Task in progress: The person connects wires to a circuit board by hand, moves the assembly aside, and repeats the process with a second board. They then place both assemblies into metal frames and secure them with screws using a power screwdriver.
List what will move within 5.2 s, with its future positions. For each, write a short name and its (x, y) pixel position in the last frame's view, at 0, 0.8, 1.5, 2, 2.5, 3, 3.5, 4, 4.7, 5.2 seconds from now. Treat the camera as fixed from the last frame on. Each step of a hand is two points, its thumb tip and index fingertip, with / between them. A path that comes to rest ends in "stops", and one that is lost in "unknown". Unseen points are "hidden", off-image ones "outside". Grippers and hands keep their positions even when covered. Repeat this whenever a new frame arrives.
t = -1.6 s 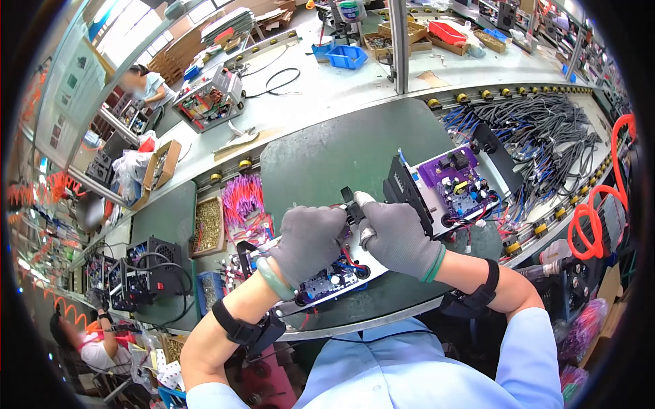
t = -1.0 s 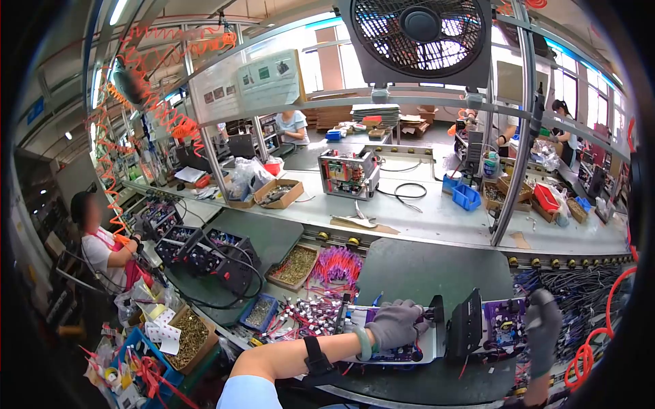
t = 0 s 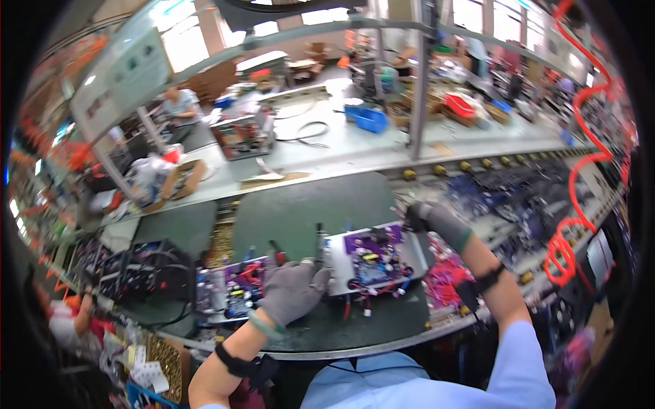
left hand: (323, 273)/(309, 267) (332, 282)/(311, 269) (334, 284)/(316, 267) (332, 281)/(318, 270) (400, 263)/(401, 243) (397, 255)/(390, 257) (376, 307)/(375, 287) (378, 307)/(378, 284) (383, 312)/(381, 306) (406, 297)/(406, 288)
right hand: (413, 206)/(407, 215) (384, 224)/(378, 222) (390, 227)/(388, 223) (392, 226)/(391, 225) (408, 254)/(408, 254) (404, 249)/(402, 246) (400, 249)/(400, 249) (397, 251)/(397, 248) (394, 253)/(389, 251) (416, 295)/(413, 285)

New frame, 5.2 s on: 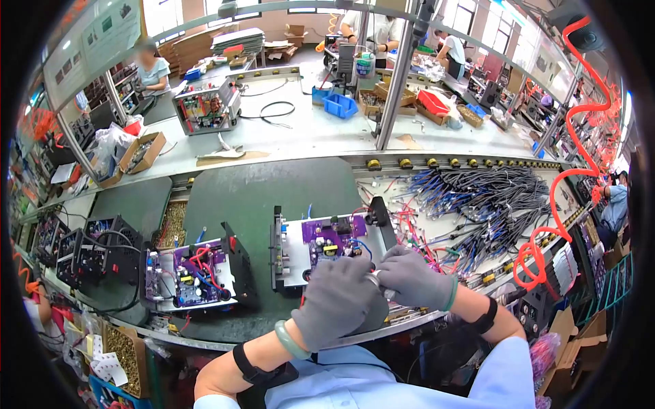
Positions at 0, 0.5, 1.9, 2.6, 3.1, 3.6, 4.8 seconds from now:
left hand: (368, 293)/(368, 284) (339, 262)/(338, 249) (282, 228)/(267, 223) (290, 227)/(280, 232) (292, 252)/(298, 221) (328, 291)/(332, 279) (290, 220)/(297, 228)
right hand: (378, 290)/(375, 280) (370, 231)/(371, 232) (296, 220)/(296, 216) (303, 211)/(295, 199) (320, 294)/(315, 288) (332, 260)/(326, 250) (307, 274)/(301, 267)

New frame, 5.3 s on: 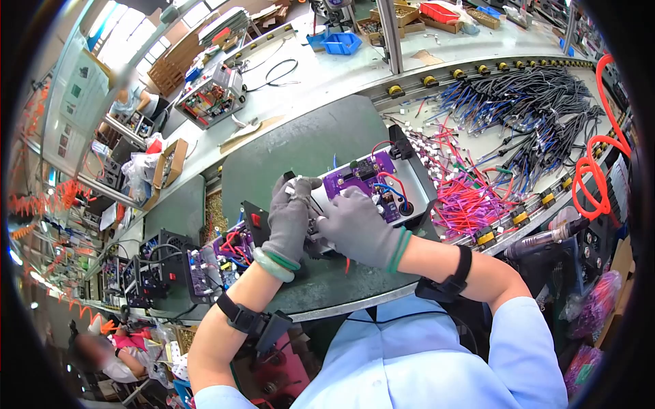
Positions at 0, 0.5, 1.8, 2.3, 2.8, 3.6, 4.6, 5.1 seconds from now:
left hand: (304, 179)/(317, 186) (302, 180)/(315, 187) (297, 190)/(304, 199) (297, 190)/(302, 199) (290, 201)/(290, 178) (302, 225)/(291, 207) (299, 216)/(288, 196) (295, 214)/(289, 201)
right hand: (330, 232)/(331, 228) (328, 228)/(328, 222) (320, 204)/(323, 199) (314, 206)/(316, 204) (310, 207)/(311, 203) (312, 204)/(311, 207) (459, 195)/(471, 185) (468, 166)/(464, 163)

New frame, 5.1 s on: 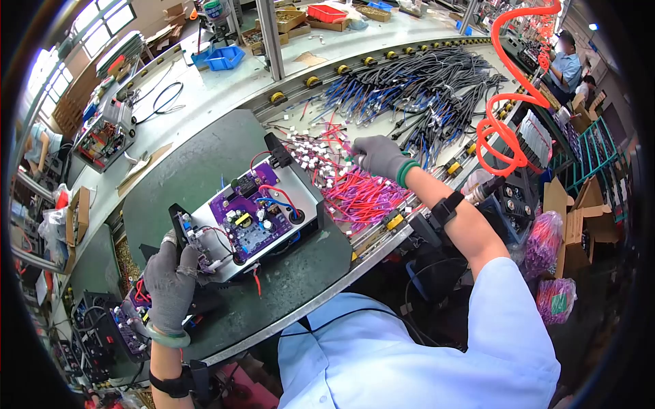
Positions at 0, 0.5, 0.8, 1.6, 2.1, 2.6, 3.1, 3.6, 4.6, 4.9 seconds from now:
short red wire with purple sleeves: hidden hidden (291, 145) (213, 181) (221, 190) (226, 201) (231, 195) (229, 201) (222, 191) (230, 194)
short red wire with purple sleeves: hidden hidden (294, 147) (251, 167) (254, 168) (283, 192) (277, 208) (278, 220) (252, 166) (247, 172)
left hand: (188, 248)/(180, 235) (191, 251)/(179, 232) (214, 229)/(203, 190) (227, 187)/(232, 195) (240, 198)/(243, 196) (244, 204)/(251, 203) (243, 205)/(244, 201) (245, 211)/(243, 207) (246, 194)/(241, 197) (252, 188)/(250, 186)
right hand: (358, 157)/(354, 155) (374, 162)/(371, 162) (301, 163)/(287, 154) (256, 187)/(244, 181) (260, 183)/(242, 180) (269, 187)/(264, 186) (263, 192)/(263, 189) (262, 198)/(265, 195) (251, 179)/(252, 171) (250, 178)/(252, 170)

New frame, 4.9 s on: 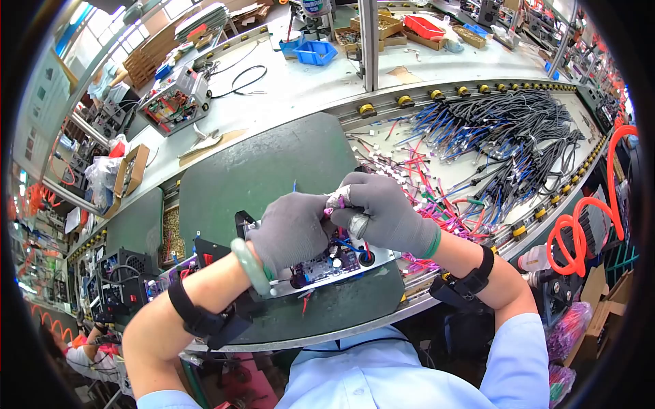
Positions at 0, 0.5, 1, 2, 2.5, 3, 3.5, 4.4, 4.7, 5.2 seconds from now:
short red wire with purple sleeves: (306, 218) (318, 226) (329, 213) (353, 188) (354, 194) (353, 197) (343, 189) (347, 186) (344, 194) (341, 207)
short red wire with purple sleeves: (333, 209) (335, 225) hidden hidden hidden hidden hidden hidden (352, 202) (333, 220)
left hand: (332, 222)/(330, 219) (324, 235)/(331, 219) (353, 221)/(353, 210) (350, 205)/(343, 206) (350, 204)/(340, 207) (350, 206)/(339, 209) (342, 210)/(336, 200) (347, 207)/(340, 218) (346, 203)/(340, 211) (284, 205)/(281, 184)
right hand: (335, 217)/(338, 208) (340, 217)/(336, 210) (354, 216)/(350, 202) (375, 195)/(379, 189) (376, 195)/(383, 195) (372, 194)/(380, 193) (377, 204)/(380, 191) (378, 211)/(378, 184) (377, 213)/(373, 173) (383, 201)/(380, 177)

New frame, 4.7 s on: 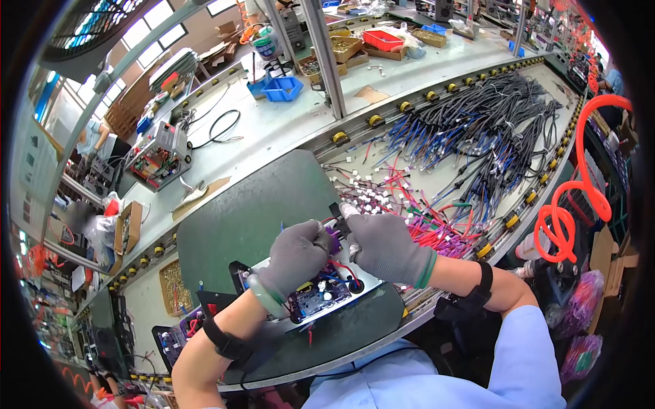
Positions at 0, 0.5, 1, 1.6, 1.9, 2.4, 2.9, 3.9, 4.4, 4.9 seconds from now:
short red wire with purple sleeves: (333, 237) (315, 258) (315, 258) (315, 258) (315, 258) (315, 258) (315, 258) (315, 258) hidden hidden
thin red-black wire with white connectors: hidden hidden hidden hidden hidden hidden hidden (386, 171) (292, 277) (298, 255)
left hand: (326, 239)/(323, 247) (265, 255)/(260, 236) (189, 254)/(177, 236) (233, 273)/(227, 263) (264, 285)/(261, 273) (163, 322)/(172, 319) (226, 303)/(225, 286) (284, 276)/(278, 256) (288, 286)/(289, 275) (282, 275)/(281, 275)
right hand: (356, 244)/(346, 206) (359, 232)/(353, 210) outside/(226, 398) outside outside (307, 346)/(303, 316) (432, 220)/(426, 204) (404, 190)/(405, 177) (299, 282)/(279, 241) (329, 265)/(311, 250)

